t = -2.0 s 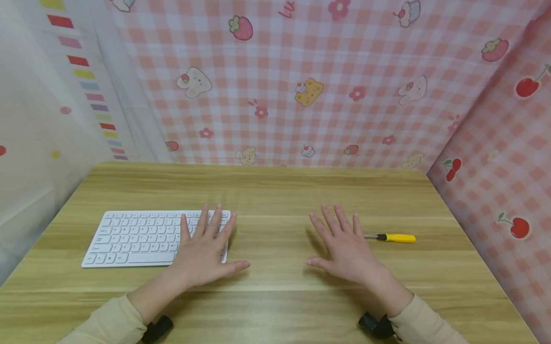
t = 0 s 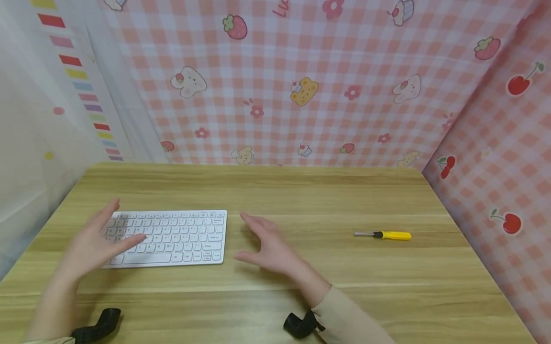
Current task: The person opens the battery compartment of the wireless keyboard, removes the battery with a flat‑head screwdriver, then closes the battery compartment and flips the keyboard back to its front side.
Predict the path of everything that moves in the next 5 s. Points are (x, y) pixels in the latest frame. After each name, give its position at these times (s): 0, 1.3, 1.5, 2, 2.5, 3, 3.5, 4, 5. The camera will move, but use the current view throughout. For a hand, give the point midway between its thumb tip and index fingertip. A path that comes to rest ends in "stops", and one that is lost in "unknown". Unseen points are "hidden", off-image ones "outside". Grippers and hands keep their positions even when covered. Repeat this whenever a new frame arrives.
white wireless keyboard: (156, 238) (157, 238) (156, 239) (166, 237) (196, 231) (241, 230) (266, 233) stops
left hand: (135, 214) (108, 232) (108, 232) (116, 232) (143, 226) (187, 223) (209, 227) (212, 231) (212, 225)
right hand: (239, 231) (222, 234) (222, 233) (231, 229) (259, 224) (299, 227) (320, 232) stops

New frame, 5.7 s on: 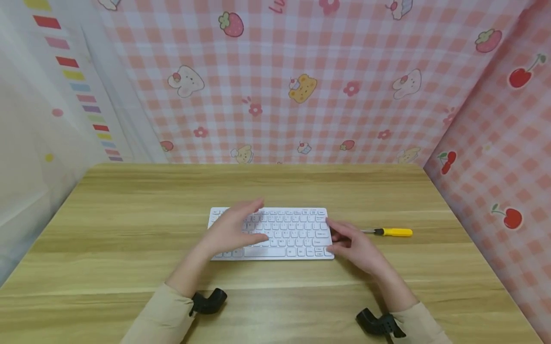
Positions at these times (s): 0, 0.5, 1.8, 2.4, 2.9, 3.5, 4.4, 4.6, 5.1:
white wireless keyboard: (269, 233) (269, 233) (269, 233) (269, 233) (278, 213) (298, 211) (309, 196) (308, 199) (301, 201)
left hand: (265, 216) (299, 226) (328, 237) (329, 233) (337, 202) (337, 176) (298, 161) (288, 162) (266, 164)
right hand: (323, 231) (324, 232) (353, 215) (359, 206) (359, 200) (346, 203) (333, 212) stops

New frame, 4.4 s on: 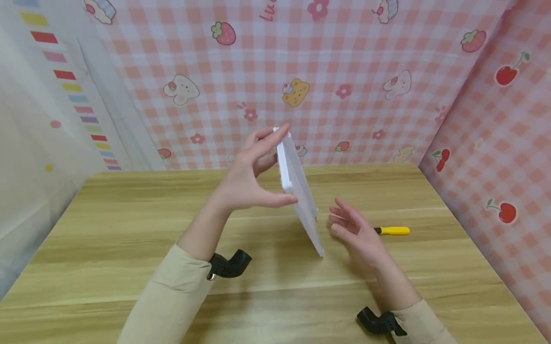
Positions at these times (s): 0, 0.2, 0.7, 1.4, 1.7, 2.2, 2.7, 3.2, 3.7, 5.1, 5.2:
white wireless keyboard: (302, 197) (302, 200) (297, 202) (295, 204) (291, 209) (279, 222) (270, 231) (268, 234) stops
small white battery cover: hidden hidden hidden (338, 197) (336, 195) (321, 200) (309, 208) (307, 210) stops
left hand: (291, 163) (282, 164) (260, 167) (245, 186) (239, 193) (226, 208) (219, 219) (218, 224) (218, 225) (252, 212) (255, 211)
right hand: (329, 212) (326, 213) (328, 215) (341, 204) (339, 202) (328, 208) (319, 217) (317, 217) (317, 218) (307, 212) (307, 211)

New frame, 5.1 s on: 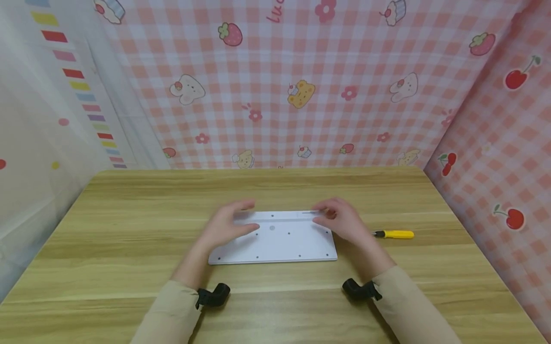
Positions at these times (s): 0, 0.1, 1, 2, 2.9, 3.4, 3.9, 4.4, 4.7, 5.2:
small white battery cover: (310, 214) (310, 214) (310, 214) (310, 212) (356, 203) (364, 208) stops
left hand: (256, 212) (258, 212) (272, 215) (272, 214) unknown
right hand: (310, 213) (310, 213) (306, 211) (307, 211) (352, 200) (360, 204) (361, 203) (370, 201) (379, 212) (380, 226)

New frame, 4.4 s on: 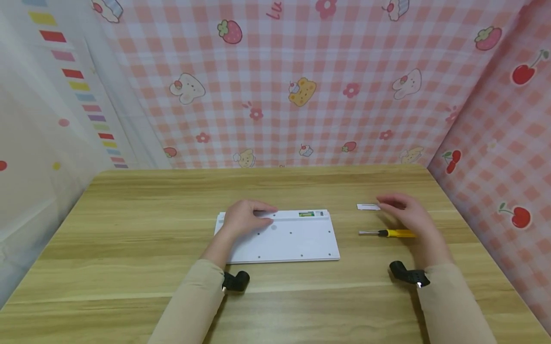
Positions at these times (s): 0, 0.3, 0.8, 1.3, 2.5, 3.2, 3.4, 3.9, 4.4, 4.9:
yellow-handled screwdriver: (388, 233) (388, 233) (388, 233) (388, 232) (351, 208) (339, 206) (339, 206) (332, 201) (327, 200) (332, 201)
right hand: (373, 200) (381, 211) (383, 225) (384, 229) (351, 205) (344, 201) (343, 199) (332, 192) (326, 193) (334, 193)

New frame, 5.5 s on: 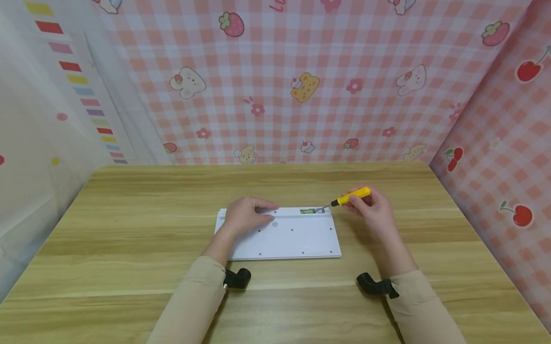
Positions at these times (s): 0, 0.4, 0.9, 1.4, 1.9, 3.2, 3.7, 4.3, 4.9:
yellow-handled screwdriver: (339, 202) (328, 197) (335, 195) (363, 204) (379, 219) (383, 232) stops
right hand: (345, 193) (335, 189) (342, 187) (368, 197) (382, 214) (382, 226) (365, 214) (307, 206) (296, 207)

